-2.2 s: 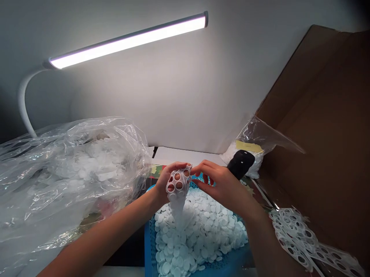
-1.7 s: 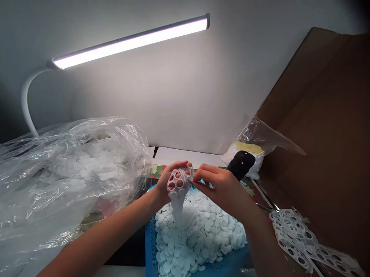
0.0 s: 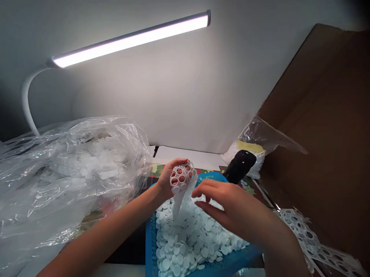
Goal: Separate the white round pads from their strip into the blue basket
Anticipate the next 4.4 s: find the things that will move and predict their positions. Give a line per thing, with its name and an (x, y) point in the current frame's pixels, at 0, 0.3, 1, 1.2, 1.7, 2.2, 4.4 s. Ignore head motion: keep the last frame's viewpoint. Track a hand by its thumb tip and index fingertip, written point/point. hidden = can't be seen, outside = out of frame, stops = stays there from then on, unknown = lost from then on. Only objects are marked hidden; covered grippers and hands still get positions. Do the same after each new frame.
right hand: (202, 201)/(196, 203) (195, 188)/(192, 183) (188, 181)/(188, 184) (187, 203)/(191, 212) unknown

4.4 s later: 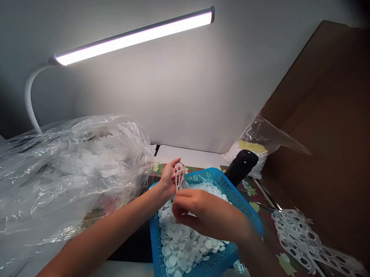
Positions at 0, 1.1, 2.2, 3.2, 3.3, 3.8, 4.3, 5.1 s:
white perforated pad strip: (180, 178) (184, 183) (195, 181) (188, 188) (185, 195) (178, 194) (180, 190) (184, 194)
blue plastic basket: (201, 222) (201, 222) (201, 222) (185, 235) (179, 244) stops
right hand: (178, 223)/(181, 227) (203, 173)/(200, 173) (200, 166)/(202, 175) (189, 188)/(191, 193) (190, 198)/(191, 201) (200, 220)/(203, 220) (193, 197)/(191, 192) (194, 200)/(190, 199)

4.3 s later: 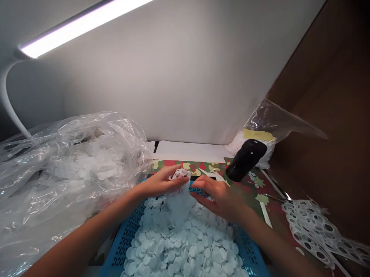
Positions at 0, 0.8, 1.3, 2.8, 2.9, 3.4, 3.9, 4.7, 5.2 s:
white perforated pad strip: (180, 189) (185, 193) (179, 195) (179, 187) (177, 186) (183, 193) (185, 196) (188, 194) (187, 194)
left hand: (188, 178)/(186, 179) (189, 195)/(194, 188) (182, 173)/(182, 167) (183, 167)/(186, 158) (180, 162)/(182, 155) (189, 191)/(200, 169) (187, 197)/(197, 172) (192, 208)/(203, 185) (189, 197)/(191, 192)
right hand: (195, 195)/(193, 190) (196, 198)/(192, 198) (199, 202)/(199, 205) (195, 212)/(194, 215) (195, 217)/(194, 221) (194, 207)/(192, 208) (193, 209)/(189, 208) (193, 208)/(191, 209) (203, 215)/(203, 219)

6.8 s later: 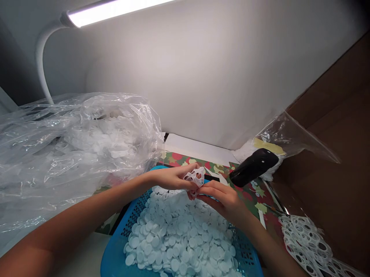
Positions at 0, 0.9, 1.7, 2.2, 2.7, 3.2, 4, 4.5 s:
white perforated pad strip: (195, 180) (192, 193) (189, 188) (197, 183) (192, 189) (190, 197) (190, 197) (190, 200)
left hand: (201, 189)/(202, 183) (192, 198)/(192, 198) (189, 199)/(184, 191) (200, 190)/(202, 182) (203, 188)/(193, 194) (197, 195)/(190, 200) (197, 192)/(186, 195) (196, 199)/(188, 203)
right hand: (202, 198)/(196, 195) (208, 220)/(206, 220) (203, 205)/(207, 198) (205, 197)/(207, 186) (204, 196)/(203, 191) (202, 206)/(202, 208) (207, 209)/(211, 208) (200, 208)/(199, 210)

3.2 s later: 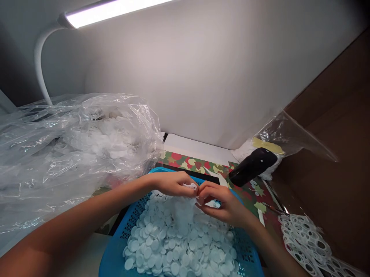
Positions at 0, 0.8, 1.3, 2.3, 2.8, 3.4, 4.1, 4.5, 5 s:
left hand: (196, 195)/(189, 200) (196, 192)/(186, 195) (195, 199)/(188, 203) (188, 196)/(180, 192) (188, 197)/(179, 195) (184, 198)/(177, 199) (199, 192)/(188, 198) (204, 184)/(190, 197) (205, 190)/(193, 207)
right hand: (201, 206)/(201, 208) (206, 208)/(210, 208) (199, 208)/(198, 209) (206, 219)/(216, 219) (200, 210)/(197, 212) (208, 221)/(207, 221) (201, 205)/(199, 208) (200, 205)/(192, 201) (199, 206)/(199, 210)

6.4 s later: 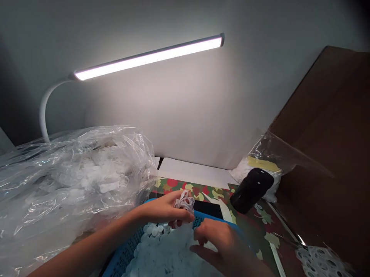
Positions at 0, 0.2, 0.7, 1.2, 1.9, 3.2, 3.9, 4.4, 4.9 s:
white perforated pad strip: (184, 205) (185, 207) (187, 211) (187, 212) (184, 206) (186, 212) (188, 215) (188, 218) (187, 214)
left hand: (194, 220)/(188, 211) (193, 224)/(190, 211) (187, 227)/(190, 213) (190, 227)/(189, 215) (184, 210)/(180, 204) (194, 234)/(191, 217) (194, 233)/(191, 228) (193, 232)/(190, 227) (194, 230)/(192, 225)
right hand: (196, 246)/(200, 245) (203, 241)/(199, 240) (201, 240)/(196, 230) (202, 237)/(193, 233) (200, 252)/(198, 256) (200, 239)/(191, 231) (203, 239)/(193, 236) (203, 239)/(197, 245) (203, 240)/(192, 235)

